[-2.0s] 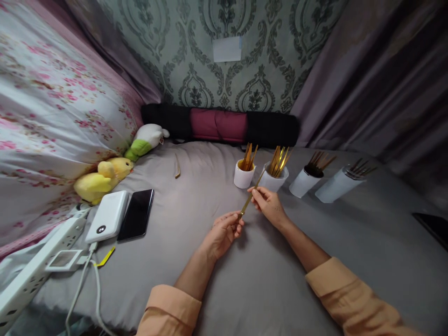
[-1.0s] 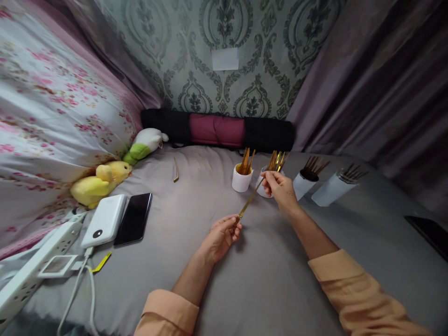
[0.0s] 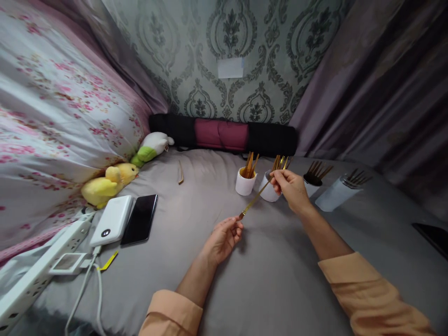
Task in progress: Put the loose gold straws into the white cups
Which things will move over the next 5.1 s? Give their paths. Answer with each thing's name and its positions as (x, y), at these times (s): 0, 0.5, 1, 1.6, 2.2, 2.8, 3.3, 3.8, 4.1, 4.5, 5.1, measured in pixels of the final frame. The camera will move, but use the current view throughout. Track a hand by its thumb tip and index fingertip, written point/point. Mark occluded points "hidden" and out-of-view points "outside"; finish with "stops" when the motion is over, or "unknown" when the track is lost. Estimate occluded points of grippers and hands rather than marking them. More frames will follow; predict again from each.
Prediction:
gold straw: (257, 195) (268, 169) (266, 155) (254, 163) (251, 166) (250, 167) hidden hidden hidden hidden hidden
right hand: (274, 171)/(270, 175) (292, 143)/(287, 149) (287, 128)/(282, 134) (261, 140)/(258, 144) (256, 149)/(253, 153) (255, 153)/(252, 153) (257, 153)/(256, 152) (259, 152)/(259, 152) (264, 149)/(261, 151) (268, 153)/(263, 157) (264, 175)/(260, 182)

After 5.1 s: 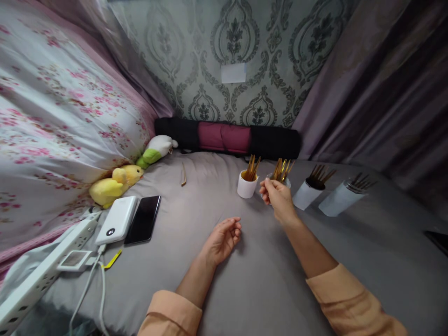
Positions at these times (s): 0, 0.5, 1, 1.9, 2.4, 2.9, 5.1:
left hand: (236, 220)/(239, 219) (236, 220)/(239, 219) (232, 216)/(234, 216) (197, 188)/(196, 188) (186, 182)/(187, 181) unknown
right hand: (265, 178)/(261, 185) (251, 197)/(248, 204) (248, 201)/(244, 209) stops

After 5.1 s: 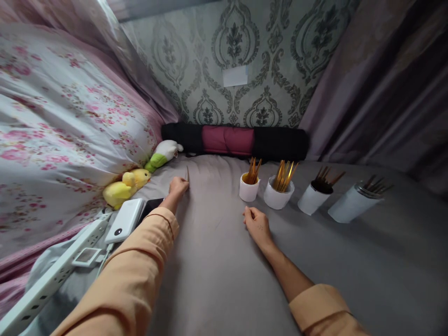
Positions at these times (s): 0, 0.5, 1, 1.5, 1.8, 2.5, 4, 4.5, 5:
gold straw: hidden (188, 177) (191, 179) (198, 181) (202, 185) (210, 196) (232, 196) (239, 208) (242, 208)
right hand: (246, 208)/(243, 216) (246, 208)/(243, 216) (246, 208)/(242, 216) (246, 208)/(243, 216) (246, 208)/(243, 216) (245, 207)/(242, 215) (244, 211)/(242, 208) stops

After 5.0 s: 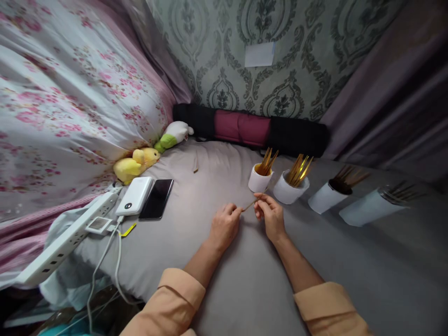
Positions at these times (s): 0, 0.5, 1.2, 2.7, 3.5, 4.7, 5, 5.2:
gold straw: (258, 198) (262, 194) (262, 197) (266, 197) stops
left hand: (239, 214)/(244, 210) (238, 213)/(242, 209) (237, 213)/(242, 211) (247, 217)/(249, 213) stops
right hand: (258, 201)/(255, 196) (260, 197)/(255, 196) (261, 197)/(255, 197) (267, 197)/(261, 199) (269, 194)/(263, 196) (291, 179)/(284, 183) stops

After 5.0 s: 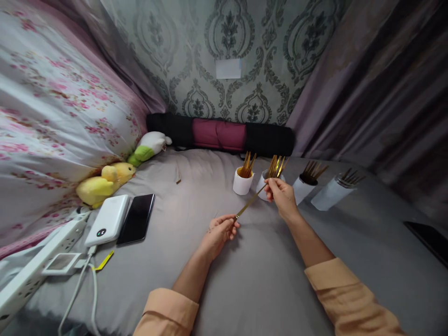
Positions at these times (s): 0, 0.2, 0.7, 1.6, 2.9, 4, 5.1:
gold straw: (253, 199) (253, 198) (264, 179) (258, 155) (248, 164) (250, 166) hidden
right hand: (269, 178)/(265, 183) (269, 177)/(265, 181) (281, 155)/(278, 160) (272, 131)/(268, 135) (253, 151)/(249, 155) (257, 149)/(255, 150) (264, 159)/(262, 163)

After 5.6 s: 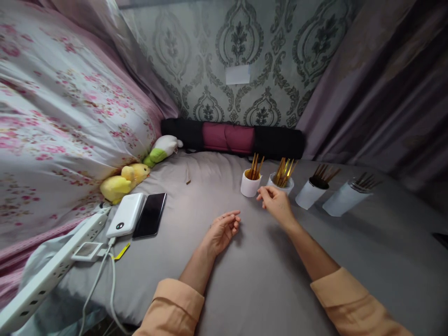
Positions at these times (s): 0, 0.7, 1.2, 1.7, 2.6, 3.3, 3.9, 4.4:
left hand: (237, 217)/(239, 212) (236, 217)/(237, 212) (230, 207)/(231, 205) (212, 191)/(210, 191) (191, 182)/(189, 183) (189, 183)/(189, 183) unknown
right hand: (260, 188)/(257, 193) (251, 200)/(248, 207) stops

